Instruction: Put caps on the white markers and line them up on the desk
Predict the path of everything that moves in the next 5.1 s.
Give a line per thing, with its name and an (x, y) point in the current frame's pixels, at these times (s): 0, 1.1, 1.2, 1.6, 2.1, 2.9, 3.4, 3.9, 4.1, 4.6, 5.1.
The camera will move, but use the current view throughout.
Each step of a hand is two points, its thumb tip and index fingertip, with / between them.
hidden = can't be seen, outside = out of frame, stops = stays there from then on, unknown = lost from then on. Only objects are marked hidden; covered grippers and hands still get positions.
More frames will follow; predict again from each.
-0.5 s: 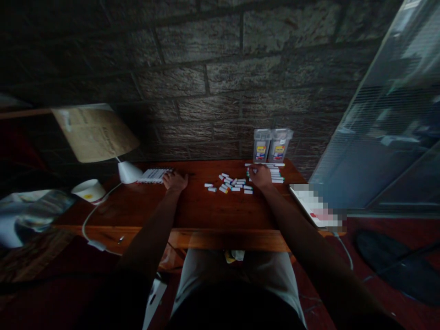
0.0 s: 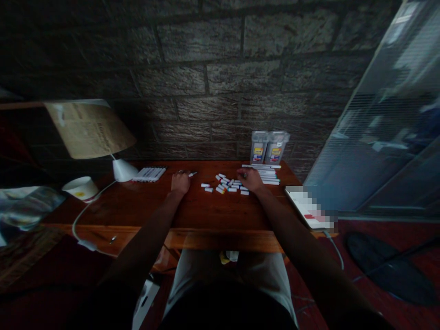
white marker: (186, 174) (201, 171) (200, 171) (202, 172) (193, 170) (196, 171) stops
left hand: (187, 177)/(191, 174) (205, 177)/(213, 176) (205, 177)/(213, 176) (204, 173)/(207, 168) (191, 164)/(191, 167) (197, 166)/(195, 171) stops
right hand: (240, 175)/(235, 172) (224, 184)/(222, 184) (225, 184)/(222, 184) (234, 177)/(230, 177) (237, 177)/(232, 175) (240, 174)/(235, 173) (251, 169)/(249, 169) (255, 170)/(253, 171) (254, 171)/(253, 173) (254, 170)/(252, 171) (249, 169)/(248, 171)

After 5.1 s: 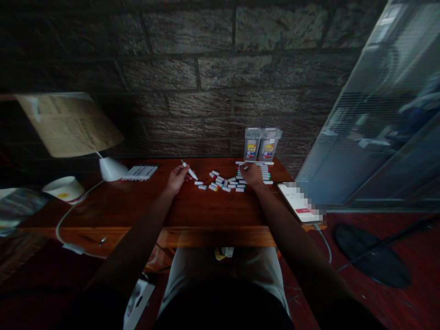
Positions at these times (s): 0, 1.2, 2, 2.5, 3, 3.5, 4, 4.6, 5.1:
white marker: (189, 170) (191, 171) (190, 170) (188, 170) (190, 169) (201, 168) (211, 173) (221, 176) (219, 178)
left hand: (191, 164)/(189, 169) (192, 165)/(189, 171) (191, 164)/(189, 171) (189, 165)/(190, 169) (191, 163)/(189, 169) (201, 167)/(199, 168) (206, 175)/(204, 169) (197, 173)/(196, 173) (196, 173)/(196, 173)
right hand: (242, 166)/(241, 168) (231, 170)/(231, 176) (233, 170)/(233, 174) (233, 170)/(233, 175) (232, 170)/(233, 175) (213, 176)/(215, 170) (219, 174)/(216, 170) stops

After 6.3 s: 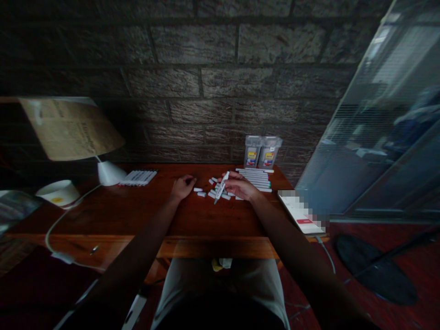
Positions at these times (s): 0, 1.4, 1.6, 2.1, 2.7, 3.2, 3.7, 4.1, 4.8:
white marker: (222, 187) (211, 174) (193, 169) (187, 172) stops
left hand: (195, 179)/(195, 179) (212, 182)/(212, 185) (199, 173)/(200, 173) (189, 170)/(190, 175) stops
right hand: (225, 183)/(223, 176) (220, 177)/(220, 176) (223, 183)/(223, 183) (222, 188)/(221, 188) (224, 186)/(219, 187) (226, 183)/(222, 183) (240, 177)/(238, 177) (238, 177)/(237, 179) (226, 190)/(225, 189)

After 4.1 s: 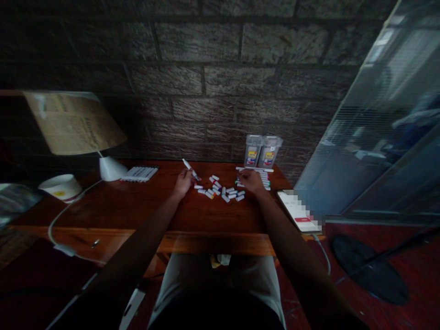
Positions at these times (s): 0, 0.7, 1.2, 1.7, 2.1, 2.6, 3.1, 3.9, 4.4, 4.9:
white marker cap: (240, 198) (240, 198) (240, 198) (245, 202) (250, 209) stops
right hand: (239, 176)/(237, 177) (227, 188)/(225, 187) (225, 187)/(225, 189) (224, 185)/(224, 187) (221, 188)/(222, 190) (223, 183)/(224, 188) (222, 183)/(225, 190) (240, 193)/(238, 190) (253, 211)/(242, 204) unknown

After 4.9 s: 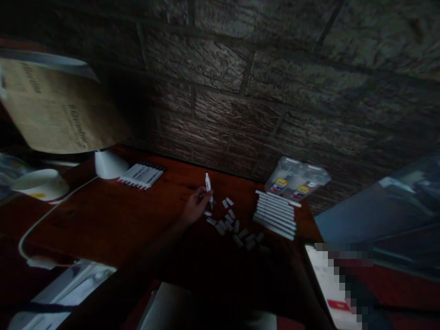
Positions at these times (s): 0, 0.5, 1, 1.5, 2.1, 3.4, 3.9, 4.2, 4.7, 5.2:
white marker: (209, 189) (206, 189) (205, 189) (215, 186) (221, 188) (221, 190) (214, 190) (214, 188) stops
left hand: (214, 190)/(210, 194) (208, 189)/(206, 194) (210, 188)/(205, 193) (219, 188)/(214, 191) (224, 197)/(220, 191) (223, 195)/(219, 198) (217, 193)/(214, 195) stops

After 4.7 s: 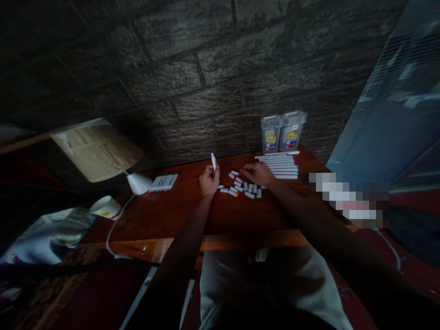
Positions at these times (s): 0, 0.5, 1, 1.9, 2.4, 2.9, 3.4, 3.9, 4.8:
white marker cap: hidden hidden hidden hidden hidden hidden (236, 185) (235, 182) (235, 172)
left hand: (217, 167)/(217, 171) (218, 167)/(217, 171) (219, 166)/(218, 171) (219, 166)/(219, 172) (219, 166)/(219, 172) (219, 166)/(220, 172) (220, 166)/(220, 172) (219, 166)/(220, 171) (227, 166)/(226, 166)
right hand: (241, 171)/(241, 174) (241, 170)/(242, 173) (240, 177)/(239, 178) (240, 180)/(238, 182) (238, 185)/(237, 184) (238, 184)/(236, 183) (237, 188)/(236, 186) (236, 183)/(234, 182) (239, 173)/(235, 170)

